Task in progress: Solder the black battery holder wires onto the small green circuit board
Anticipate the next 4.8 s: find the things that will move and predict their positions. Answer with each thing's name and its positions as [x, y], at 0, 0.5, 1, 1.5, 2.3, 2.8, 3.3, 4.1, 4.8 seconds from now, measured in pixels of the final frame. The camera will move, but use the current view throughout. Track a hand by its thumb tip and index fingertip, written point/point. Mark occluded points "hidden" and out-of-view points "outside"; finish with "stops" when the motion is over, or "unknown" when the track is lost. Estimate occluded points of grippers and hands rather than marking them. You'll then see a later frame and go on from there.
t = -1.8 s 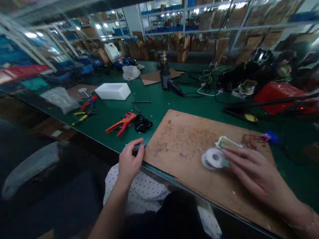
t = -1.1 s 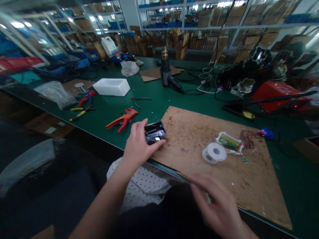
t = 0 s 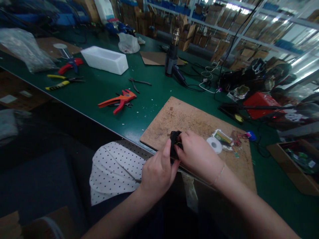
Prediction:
black battery holder with wires: [175, 143] [175, 146] [174, 145] [174, 137] [177, 135] [177, 135] [182, 133] [180, 139] [180, 139]
small green circuit board: [236, 155] [236, 155] [236, 155] [236, 155] [236, 155] [236, 155] [236, 155] [221, 151] [222, 151]
left hand: [176, 158]/[171, 141] [175, 159]/[168, 141] [175, 156]/[168, 138] [174, 148]/[168, 128] [194, 161]/[201, 160] [196, 159]/[211, 159] [204, 155]/[213, 156] [211, 154]/[212, 155] [215, 153]/[217, 155]
right hand: [177, 144]/[180, 144] [182, 147]/[182, 148] [195, 159]/[189, 152] [261, 174]/[266, 168] [238, 151]/[231, 143] [235, 154]/[231, 147] [235, 155]/[234, 148] [226, 156]/[223, 150] [222, 155]/[225, 142]

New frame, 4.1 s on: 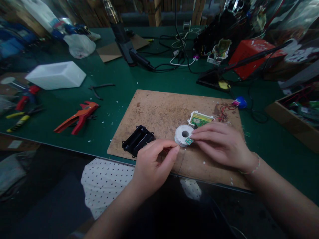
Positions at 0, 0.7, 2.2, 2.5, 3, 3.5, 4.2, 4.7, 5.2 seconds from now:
black and red soldering iron: [248, 60] [248, 60] [299, 85] [272, 116] [254, 139] [247, 138] [244, 138] [248, 139] [249, 127]
left hand: [175, 150]/[177, 150] [182, 146]/[184, 148] stops
right hand: [199, 144]/[192, 138] [193, 144]/[194, 128] [298, 71]/[283, 87] [300, 101]/[262, 115] [235, 130]/[236, 137] [226, 128]/[229, 136] [225, 128]/[228, 136] [230, 129]/[233, 136] [254, 127]/[239, 114]

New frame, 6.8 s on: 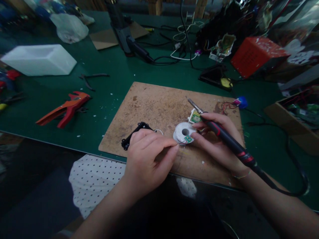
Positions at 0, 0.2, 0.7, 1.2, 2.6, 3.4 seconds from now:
black and red soldering iron: [227, 138] [228, 139] [227, 138] hidden [241, 133] [245, 133]
left hand: [174, 146]/[176, 148] [177, 143]/[178, 144] [182, 143]/[184, 145] [181, 143]/[182, 146] stops

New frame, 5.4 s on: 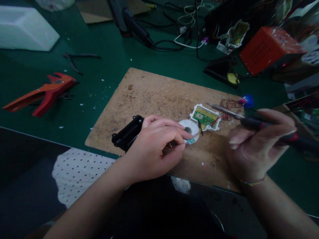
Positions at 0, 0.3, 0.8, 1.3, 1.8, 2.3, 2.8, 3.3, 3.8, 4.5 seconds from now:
black and red soldering iron: [267, 128] [237, 139] [234, 139] [235, 141] [233, 141] [256, 134] [268, 139] [259, 142] [256, 142] [267, 136]
left hand: [180, 145]/[182, 149] [181, 146]/[183, 149] [179, 162]/[189, 158] [177, 143]/[181, 140] [182, 140]/[184, 140] [183, 142]/[185, 144] [181, 142]/[182, 145] stops
right hand: [272, 123]/[254, 113] [199, 139]/[216, 112] [196, 139]/[211, 112] [196, 139]/[210, 114] [197, 139]/[210, 115] [222, 124]/[236, 103] [274, 135]/[251, 134] [243, 132]/[234, 137] [243, 129]/[230, 136] [279, 126]/[249, 127]

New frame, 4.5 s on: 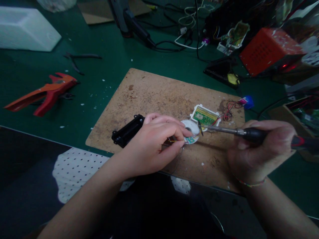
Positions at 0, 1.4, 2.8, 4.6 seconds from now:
black battery holder with wires: [129, 131] [141, 133] [135, 127] [135, 127]
black and red soldering iron: [267, 137] [230, 137] [231, 142] hidden
left hand: [181, 142]/[181, 145] [161, 137]/[167, 131] [181, 140]/[184, 143] [182, 142]/[184, 144]
right hand: [279, 127]/[249, 127] [197, 140]/[213, 111] [197, 140]/[212, 112] unknown

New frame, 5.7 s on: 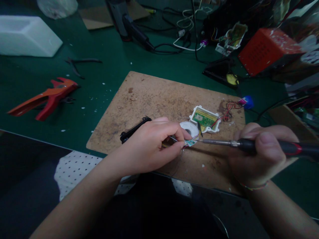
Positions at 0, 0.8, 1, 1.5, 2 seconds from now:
black battery holder with wires: [135, 130] [135, 130] [135, 130] [135, 130] [147, 119]
black and red soldering iron: [269, 147] [314, 58] outside [271, 49] [271, 49]
left hand: [182, 144]/[183, 146] [181, 143]/[185, 146] [182, 143]/[185, 147] [182, 143]/[185, 148] [165, 147]/[166, 145]

